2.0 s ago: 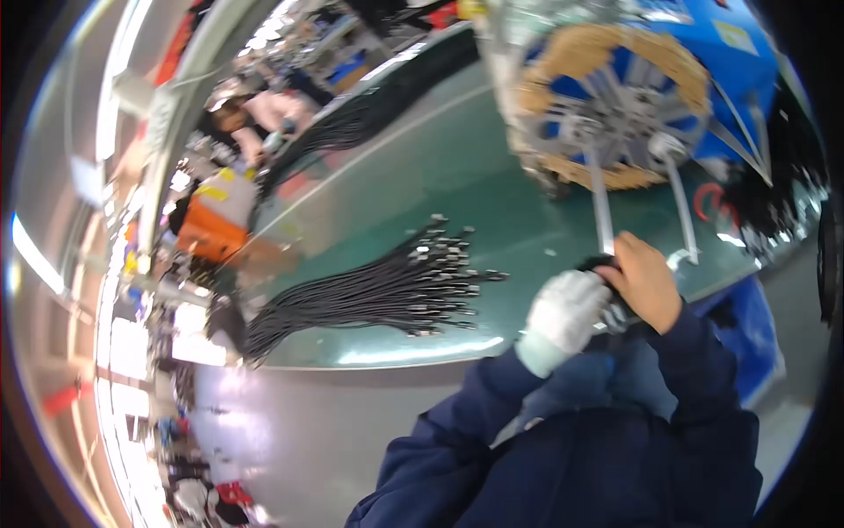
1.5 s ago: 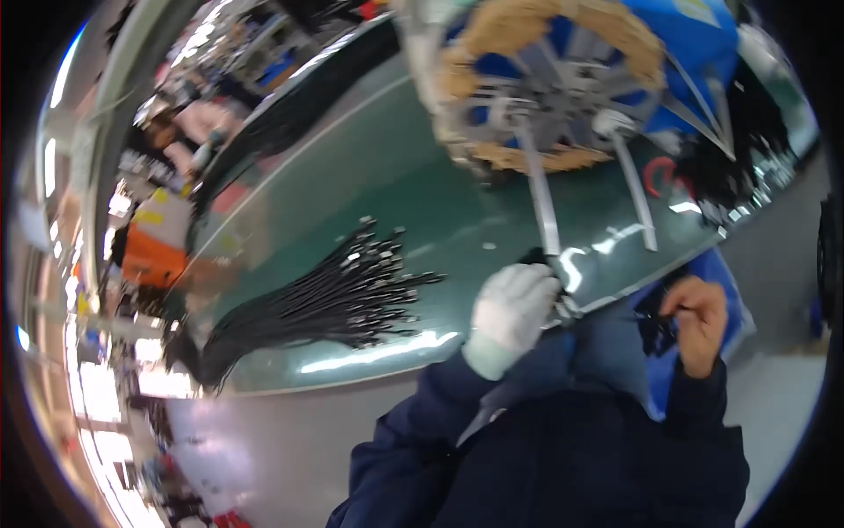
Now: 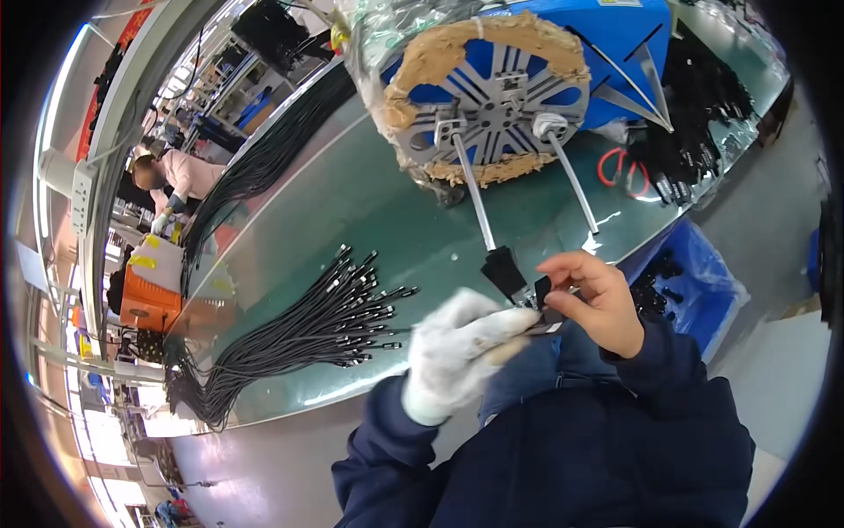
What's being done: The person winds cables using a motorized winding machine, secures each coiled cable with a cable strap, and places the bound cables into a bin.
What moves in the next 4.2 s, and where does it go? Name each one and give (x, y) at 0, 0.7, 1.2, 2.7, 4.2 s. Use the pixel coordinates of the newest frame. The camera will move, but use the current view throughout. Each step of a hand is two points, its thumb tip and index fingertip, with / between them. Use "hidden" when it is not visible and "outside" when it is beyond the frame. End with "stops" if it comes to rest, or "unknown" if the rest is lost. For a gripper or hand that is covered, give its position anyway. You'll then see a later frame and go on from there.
black cable: (534, 327) (527, 319) (533, 313) (451, 212) (485, 229)
black cable strap: (543, 293) (550, 292) (545, 331) (636, 151) hidden
left hand: (513, 335)/(517, 306) (520, 315)/(502, 311) (523, 320)/(511, 304) (372, 266)/(383, 256) (518, 241)/(524, 226)
right hand: (549, 298)/(539, 269) (555, 292)/(541, 270) (533, 317)/(519, 271) (638, 151)/(639, 136) (518, 216)/(521, 209)

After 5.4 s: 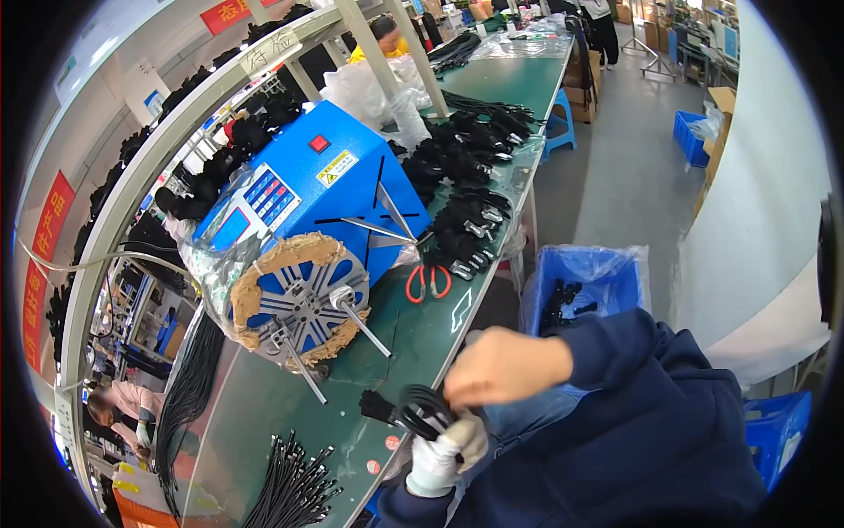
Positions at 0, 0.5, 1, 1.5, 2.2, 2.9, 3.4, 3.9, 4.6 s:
black cable: (423, 411) (404, 408) (488, 456) (449, 407) (457, 401) (456, 383) (490, 404) (500, 406) (473, 366)
black cable strap: hidden (449, 413) (457, 455) (462, 437) (467, 417) hidden hidden hidden hidden
left hand: (467, 422)/(466, 434) (438, 421)/(436, 430) (500, 469)/(498, 454) (465, 443)/(460, 453) (466, 426)/(461, 421) (445, 391)/(485, 398) (472, 402)/(503, 425) (488, 415)/(522, 418) (488, 391)/(470, 373)
right hand: (459, 408)/(452, 397) (484, 433)/(466, 431) (455, 460)/(452, 465) (479, 420)/(466, 417) (472, 425)/(473, 417) (446, 360)/(436, 365) (460, 334)/(490, 373) (479, 315)/(496, 365) (474, 373)/(471, 371)

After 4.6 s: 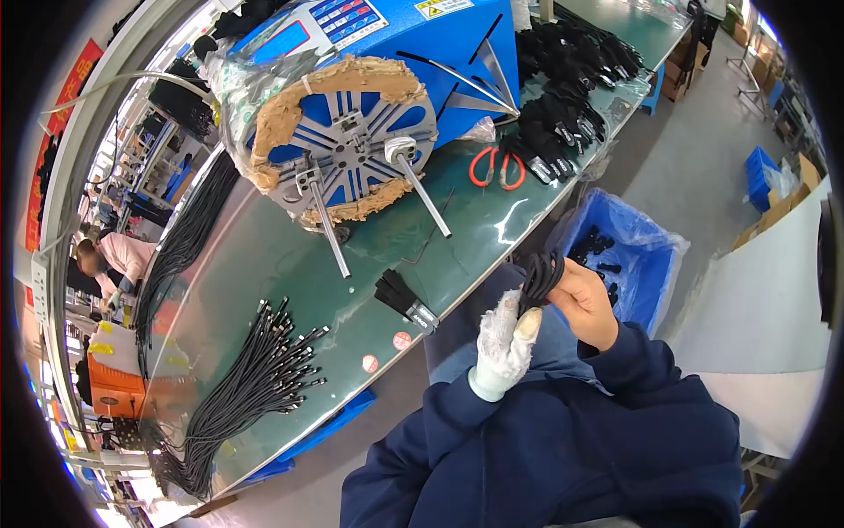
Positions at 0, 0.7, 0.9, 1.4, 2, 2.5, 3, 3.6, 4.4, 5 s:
black cable: hidden hidden hidden hidden hidden hidden hidden (237, 338) (380, 294) (389, 300)
black cable strap: hidden hidden hidden hidden hidden (461, 305) (437, 342) (468, 337) (415, 305) (416, 317)
left hand: (542, 319)/(530, 291) (518, 322)/(537, 329) (524, 315)/(549, 339) (511, 353)/(522, 348) (398, 317)/(400, 304) (405, 332)/(408, 301) (258, 349)/(252, 339) (235, 342)/(230, 332) (367, 314)/(359, 304) (364, 325)/(360, 315)
right hand: (540, 294)/(533, 289) (525, 320)/(522, 289) (532, 304)/(514, 288) (613, 245)/(609, 232) (398, 294)/(386, 287) (468, 284)/(467, 280) (442, 321)/(437, 311) (479, 308)/(472, 297) (430, 279)/(416, 256) (424, 287)/(405, 269)

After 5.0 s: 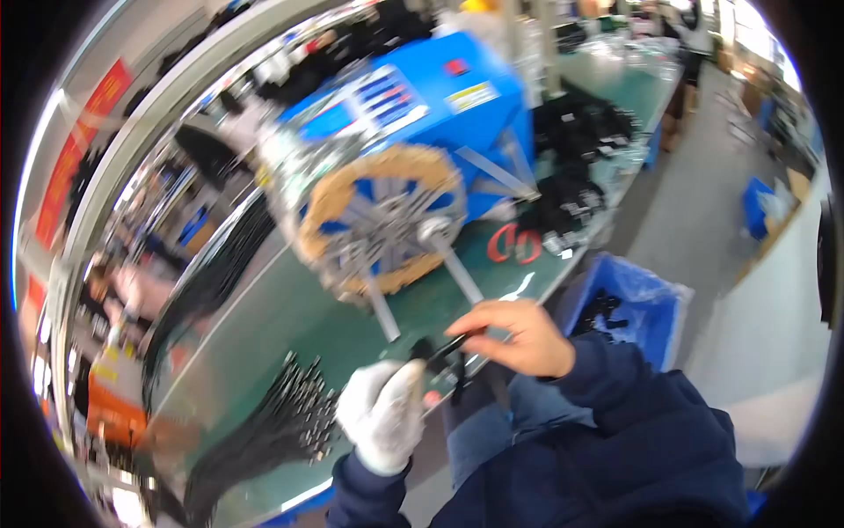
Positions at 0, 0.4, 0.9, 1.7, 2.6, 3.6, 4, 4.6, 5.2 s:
black cable: (438, 356) (444, 354) (457, 354) (404, 259) (369, 306) (390, 286) (391, 284) (467, 387) (484, 371)
black cable strap: (460, 370) (471, 366) (475, 367) (435, 245) (497, 220) hidden hidden hidden (511, 366)
left hand: (414, 378)/(415, 368) (426, 373)/(428, 367) (450, 367)/(447, 352) (385, 282)/(383, 275) (313, 362)/(321, 356) (432, 291)/(430, 289) (433, 287)/(441, 291) (513, 405)/(509, 411) (517, 389)/(515, 398)
right hand: (467, 345)/(451, 331) (469, 350)/(453, 337) (467, 367)/(464, 349) (443, 248)/(443, 240) (505, 230)/(502, 211) (426, 292)/(410, 282) (419, 288)/(400, 263) (490, 406)/(492, 376) (514, 368)/(507, 365)

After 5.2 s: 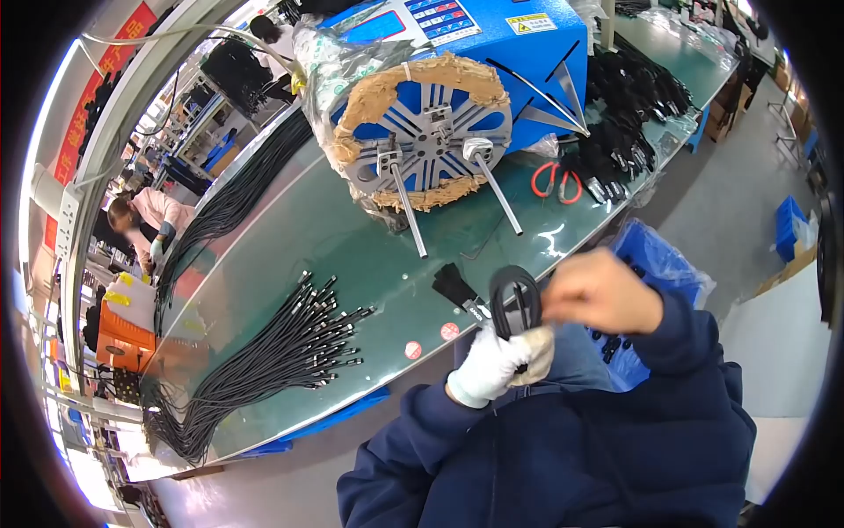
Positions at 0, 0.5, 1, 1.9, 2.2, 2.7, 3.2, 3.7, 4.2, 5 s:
black cable: (516, 306) (522, 310) (566, 376) (555, 317) (552, 312) (576, 360) (674, 302) (655, 301) stops
black cable strap: (545, 306) (546, 348) (552, 343) (561, 336) hidden hidden hidden hidden hidden hidden
black cable: hidden hidden hidden hidden hidden hidden hidden (300, 320) (408, 378) (389, 353)
left hand: (548, 333)/(543, 343) (532, 337)/(522, 339) (551, 426)/(561, 419) (551, 347)/(545, 358) (540, 338)/(533, 306) (564, 363)/(565, 381) (438, 344)/(441, 330) (298, 321)/(297, 315) (395, 369)/(393, 360) (424, 348)/(413, 349)
right hand: (548, 308)/(540, 304) (558, 359)/(547, 355) (542, 366)/(525, 368) (554, 346)/(560, 331) (535, 343)/(552, 330) (586, 296)/(582, 342) (677, 274)/(665, 289) (665, 263)/(653, 273) (519, 381)/(500, 353) (516, 404)/(498, 383)

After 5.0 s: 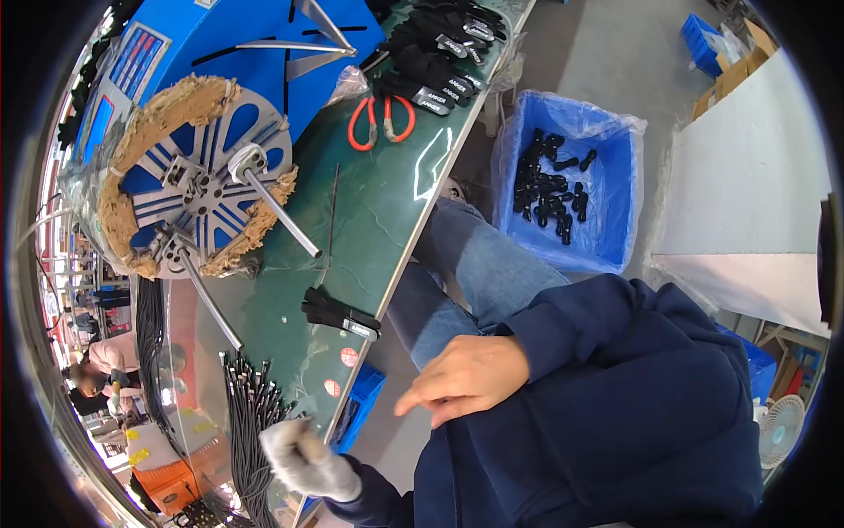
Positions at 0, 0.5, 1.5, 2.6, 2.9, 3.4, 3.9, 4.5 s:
black cable: (297, 425) (310, 403) hidden hidden hidden hidden (315, 384) (315, 384)
bound black cable coil: hidden hidden hidden (548, 174) (561, 182) (563, 216) (564, 243) (541, 252)
left hand: (307, 425)/(303, 423) (311, 411)/(303, 403) (471, 291)/(463, 302) (481, 214)/(478, 210) (549, 168)/(544, 160) (541, 224)/(538, 220) (541, 266)/(540, 258) (521, 234)/(540, 261)
right hand: (438, 427)/(408, 413) (521, 488)/(471, 507) (546, 220)/(545, 224) (551, 188)/(555, 171) (573, 194)/(562, 186) (586, 185)/(573, 192) (575, 186)/(561, 204) (552, 218)/(547, 232)

